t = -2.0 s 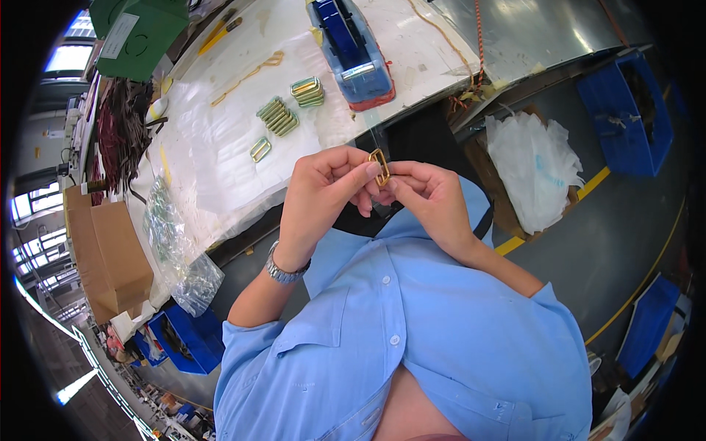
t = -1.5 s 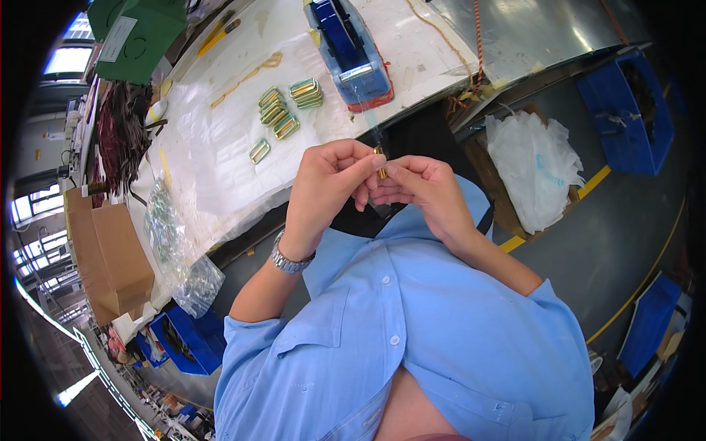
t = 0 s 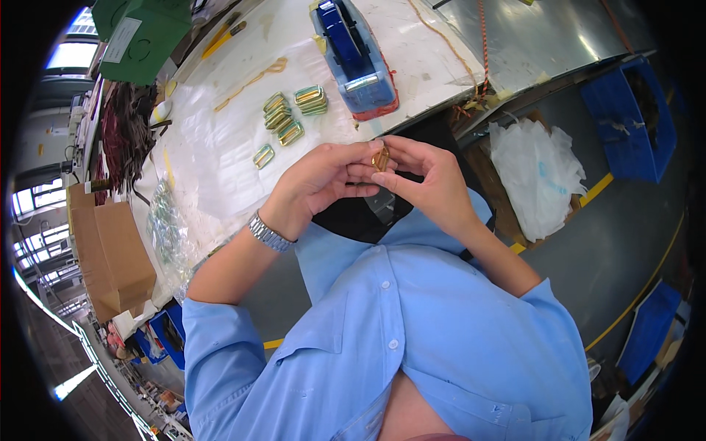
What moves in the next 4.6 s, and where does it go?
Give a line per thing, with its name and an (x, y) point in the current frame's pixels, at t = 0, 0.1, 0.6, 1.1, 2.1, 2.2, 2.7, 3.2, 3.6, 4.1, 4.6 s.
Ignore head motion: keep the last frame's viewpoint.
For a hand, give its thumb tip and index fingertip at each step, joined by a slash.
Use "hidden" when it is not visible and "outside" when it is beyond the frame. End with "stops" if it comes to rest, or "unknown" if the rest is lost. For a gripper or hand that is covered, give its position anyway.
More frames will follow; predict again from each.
gold metal buckle: (381, 158) (381, 153) (378, 145) (372, 128) (367, 110) (368, 107) (389, 182) (332, 195) (256, 152) (263, 152) (263, 152)
gold metal buckle: (278, 65) (278, 65) (278, 65) (278, 65) (278, 65) (278, 65) (278, 65) (278, 65) (278, 65) (278, 65) (292, 52)
strip of clear blue tape: (381, 154) (381, 149) (377, 131) (372, 123) hidden hidden hidden hidden hidden hidden hidden
left hand: (372, 141)/(386, 157) (370, 147)/(382, 161) (375, 159)/(375, 152) (368, 121)/(366, 139) (361, 131)/(364, 100) (360, 131)/(362, 102) (379, 197)/(382, 168) (328, 209)/(324, 181) (260, 164)/(246, 149) (261, 87)/(263, 77) (273, 75)/(281, 65)
right hand: (380, 176)/(382, 139) (378, 172)/(377, 141) (382, 159)/(374, 145) (381, 150)/(377, 112) (362, 119)/(359, 107) (360, 117)/(357, 108) (399, 190)/(391, 162) (338, 183)/(333, 195) (319, 176)/(313, 173) (359, 187)/(347, 181) (388, 66)/(383, 73)

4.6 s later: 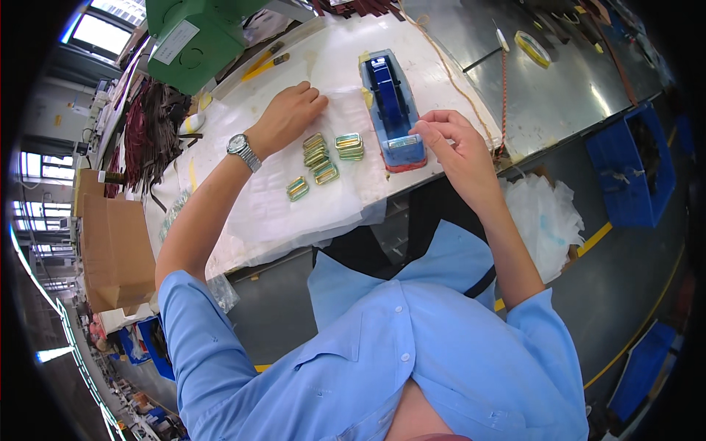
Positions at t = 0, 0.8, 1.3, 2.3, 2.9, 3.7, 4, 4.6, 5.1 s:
gold metal buckle: (337, 99) (384, 81) (395, 197) (410, 230) (418, 228) (415, 206) (417, 203) (407, 191) (403, 190)
strip of clear blue tape: hidden (413, 180) (413, 211) (408, 196) (412, 197) (414, 190) (415, 191) (411, 191) (402, 186)
left hand: (311, 114)/(320, 105) (382, 72)/(379, 78) (381, 190)/(383, 197) (408, 221)/(406, 228) (418, 224)/(422, 224) (411, 205)/(411, 212) (415, 211)/(411, 221) (408, 200)/(404, 204) (403, 184)/(399, 198)
right hand: (423, 127)/(416, 131) (417, 217)/(420, 216) (418, 233)/(414, 237) (422, 232)/(408, 230) (428, 231)/(415, 232) (411, 219)/(414, 185) (413, 215)/(413, 188) (413, 213)/(404, 200) (406, 205)/(400, 178)

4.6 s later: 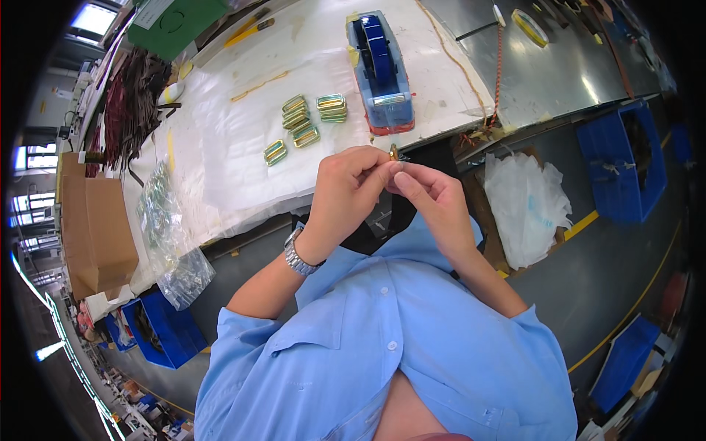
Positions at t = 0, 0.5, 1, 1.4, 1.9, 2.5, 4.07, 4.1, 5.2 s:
gold metal buckle: (394, 154) (388, 153) (388, 146) (387, 144) (382, 137) hidden (376, 210) (376, 210) (371, 210)
left hand: (394, 165)/(389, 169) (390, 147)/(384, 163) (384, 134)/(372, 152) (389, 138)/(381, 156) (391, 157)/(390, 147) (400, 134)/(403, 130) (360, 205)/(370, 212) (360, 204)/(370, 212) (355, 206)/(365, 209)
right hand: (399, 179)/(390, 166) (392, 170)/(386, 143) (383, 163)/(385, 133) (384, 155)/(384, 130) (390, 139)/(386, 134) (403, 115)/(390, 130) (386, 191)/(376, 194) (384, 190)/(375, 194) (382, 196)/(381, 198)

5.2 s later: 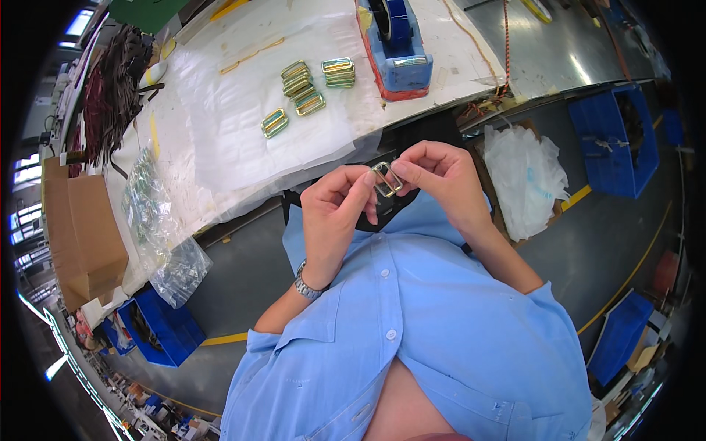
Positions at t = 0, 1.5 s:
right hand: (399, 164)/(396, 166) (404, 185)/(400, 184)

